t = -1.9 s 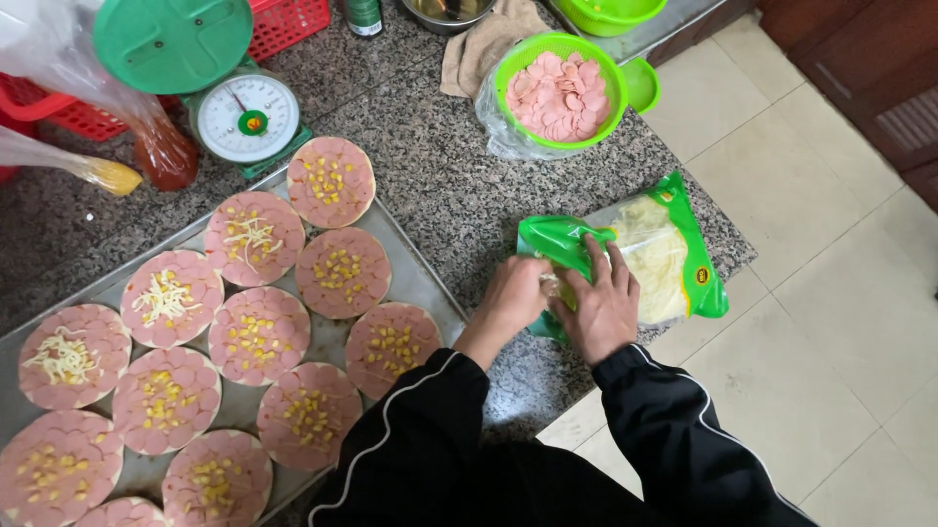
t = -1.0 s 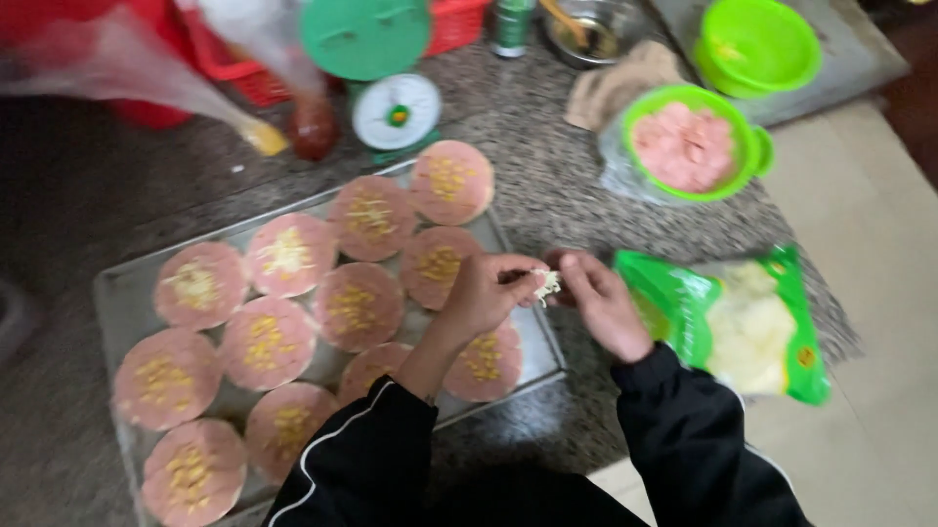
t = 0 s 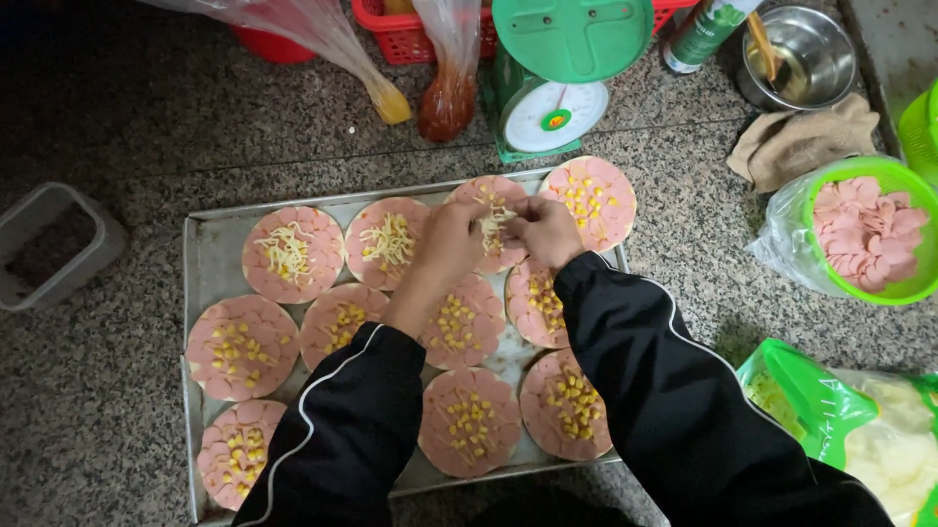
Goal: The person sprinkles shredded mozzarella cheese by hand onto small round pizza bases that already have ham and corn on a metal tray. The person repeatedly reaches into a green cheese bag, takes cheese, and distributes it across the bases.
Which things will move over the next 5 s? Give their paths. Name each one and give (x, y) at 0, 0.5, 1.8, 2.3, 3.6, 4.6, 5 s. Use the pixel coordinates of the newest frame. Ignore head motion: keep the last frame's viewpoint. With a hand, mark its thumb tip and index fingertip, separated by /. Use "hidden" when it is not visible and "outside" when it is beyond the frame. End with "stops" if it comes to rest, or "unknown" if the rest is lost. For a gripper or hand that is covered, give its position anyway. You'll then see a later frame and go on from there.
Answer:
left hand: (478, 224)/(490, 219) (482, 222)/(494, 217) (497, 195)/(501, 196) (486, 193)/(480, 202) (563, 189)/(580, 180) (765, 443)/(762, 413) (761, 421)/(756, 414)
right hand: (493, 227)/(496, 214) (504, 218)/(502, 206) (505, 203)/(505, 196) (536, 199)/(535, 194) (617, 192)/(611, 178) (816, 463)/(836, 428) (787, 455)/(784, 418)

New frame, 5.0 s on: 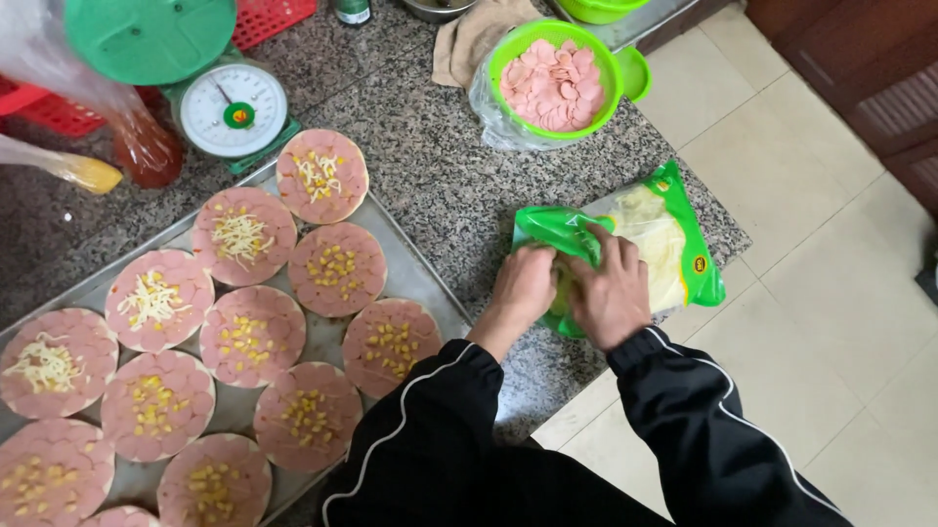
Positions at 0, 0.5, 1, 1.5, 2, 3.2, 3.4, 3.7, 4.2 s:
green mozzarella bag: (624, 253) (623, 251) (620, 254) (620, 252) (621, 252) (627, 235) stops
pinch of shredded cheese: hidden hidden hidden (536, 256) (490, 246) (333, 172) (327, 166) (334, 175) (320, 171)
left hand: (557, 272)/(556, 268) (529, 258)/(536, 267) (522, 279)/(531, 269) (529, 254)/(538, 247) (487, 252)/(492, 241) (306, 166)/(321, 160) (308, 158)/(321, 136) (310, 166)/(319, 165) (294, 158)/(304, 163)
right hand: (578, 286)/(562, 259) (555, 288)/(554, 261) (540, 296)/(548, 261) (538, 296)/(548, 259) (522, 227)/(509, 214) (343, 154)/(344, 149) (330, 164)/(327, 156) (338, 168)/(338, 162) (355, 146)/(355, 145)

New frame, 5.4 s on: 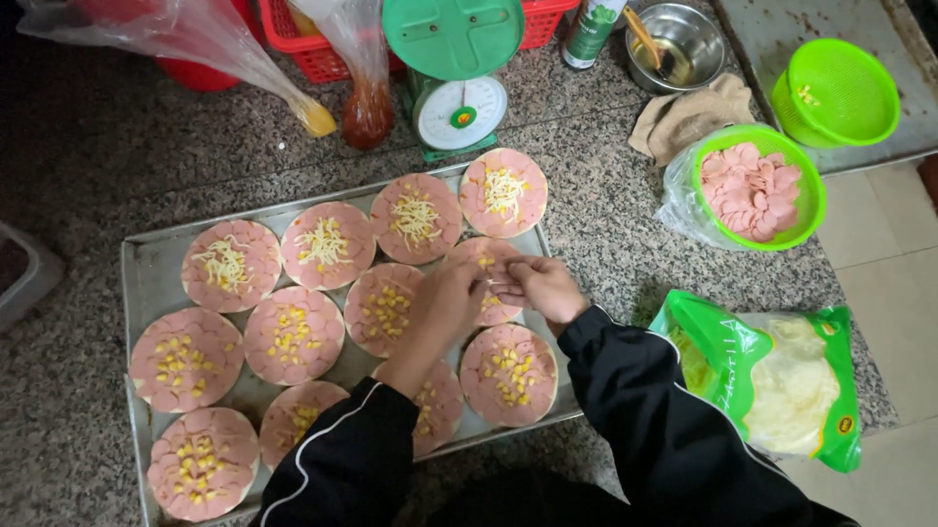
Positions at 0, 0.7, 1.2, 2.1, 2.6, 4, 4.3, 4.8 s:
pinch of shredded cheese: hidden hidden hidden (681, 361) (669, 352) (491, 276) stops
left hand: (486, 286)/(482, 286) (501, 283)/(508, 276) (681, 388)/(691, 360) (679, 361)/(687, 358) (672, 354)/(681, 352) (487, 283)/(492, 264) (480, 280)/(483, 271) (487, 269)/(501, 254)
right hand: (509, 266)/(502, 264) (658, 320)/(682, 311) (736, 391)/(737, 385) (680, 375)/(690, 361) (684, 372)/(687, 364) (487, 276)/(488, 265) (500, 278)/(501, 273) (501, 265)/(498, 266)

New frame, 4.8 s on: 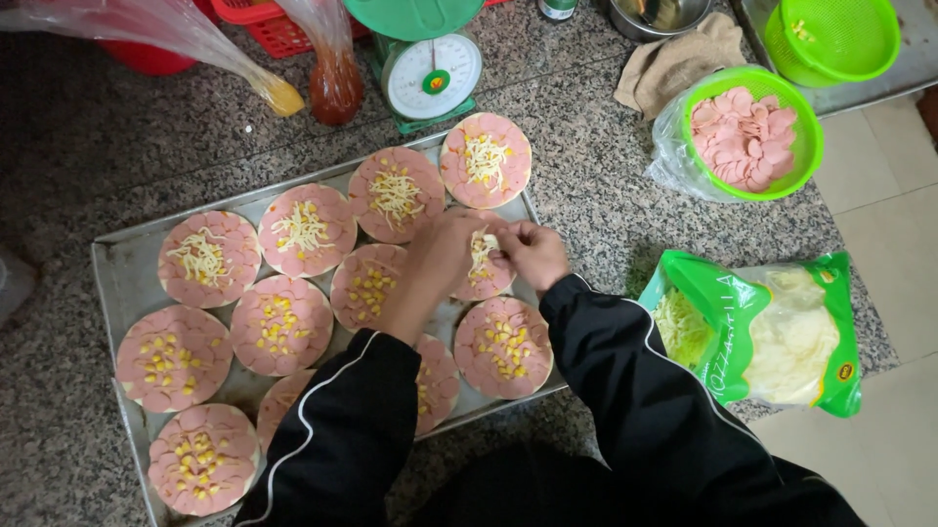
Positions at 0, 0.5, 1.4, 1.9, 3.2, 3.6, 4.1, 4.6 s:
left hand: (476, 242)/(490, 225) (484, 252)/(490, 225) (460, 231)/(463, 234) (461, 242)/(465, 244) (475, 251)/(479, 247) (483, 246)/(491, 241) (484, 246)/(484, 239) (490, 248)/(491, 245)
right hand: (492, 237)/(489, 238) (480, 241)/(480, 233) (488, 241)/(485, 242) (500, 244)/(494, 234) (496, 244)/(492, 237) (502, 246)/(499, 241) (496, 240)/(488, 239) (496, 257)/(494, 240)

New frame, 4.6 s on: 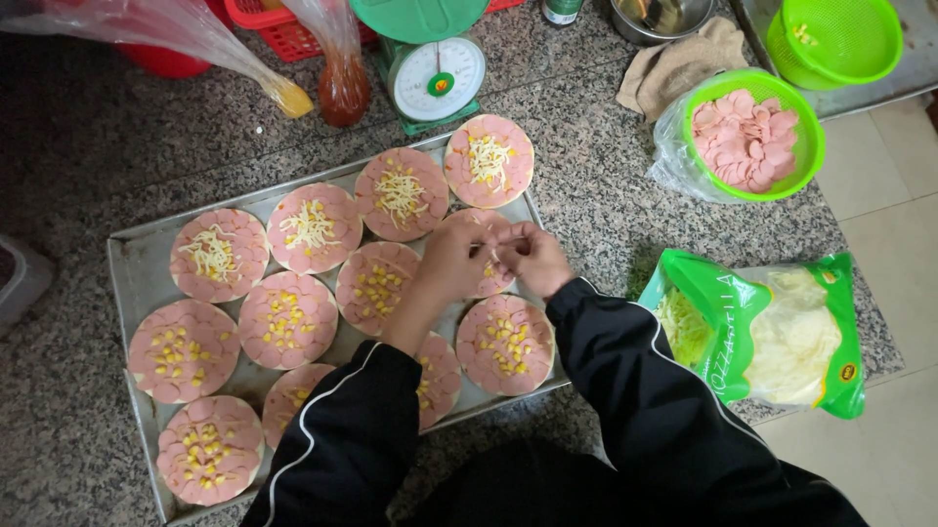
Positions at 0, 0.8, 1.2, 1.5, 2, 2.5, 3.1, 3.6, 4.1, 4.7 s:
left hand: (492, 247)/(493, 244) (436, 230)/(449, 222) (456, 289)/(465, 270) (383, 303)/(387, 297) (363, 286)/(370, 281) (363, 294)/(374, 270) (451, 323)/(460, 278) (652, 332)/(685, 315) (641, 313)/(647, 311) (666, 301)/(679, 297)
right hand: (499, 257)/(496, 240) (520, 249)/(514, 241) (457, 280)/(457, 268) (409, 288)/(398, 279) (416, 268)/(403, 250) (421, 262)/(400, 256) (511, 270)/(494, 263) (715, 337)/(732, 310) (698, 337)/(691, 316) (687, 321)/(685, 301)

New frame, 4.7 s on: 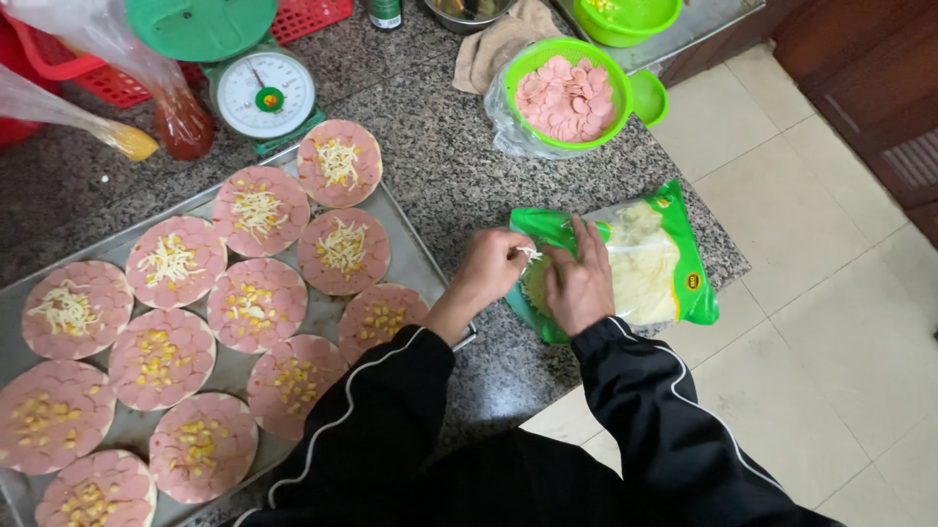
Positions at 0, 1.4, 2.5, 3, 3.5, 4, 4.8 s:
green mozzarella bag: (616, 266) (563, 279) stops
pinch of shredded cheese: (528, 256) (263, 303) (254, 302) (258, 304) (248, 292) (251, 304) (251, 304)
left hand: (526, 253)/(536, 247) (243, 301)/(251, 285) (215, 298)/(233, 275) (243, 293)/(247, 294) (258, 312)/(270, 321) (215, 319)/(221, 319) (238, 332)/(250, 323)
right hand: (547, 266)/(541, 249) (289, 287)/(293, 276) (290, 294)/(292, 283) (276, 288)/(268, 274) (295, 280)/(290, 271) (286, 273)/(285, 267) (265, 244)/(256, 263)

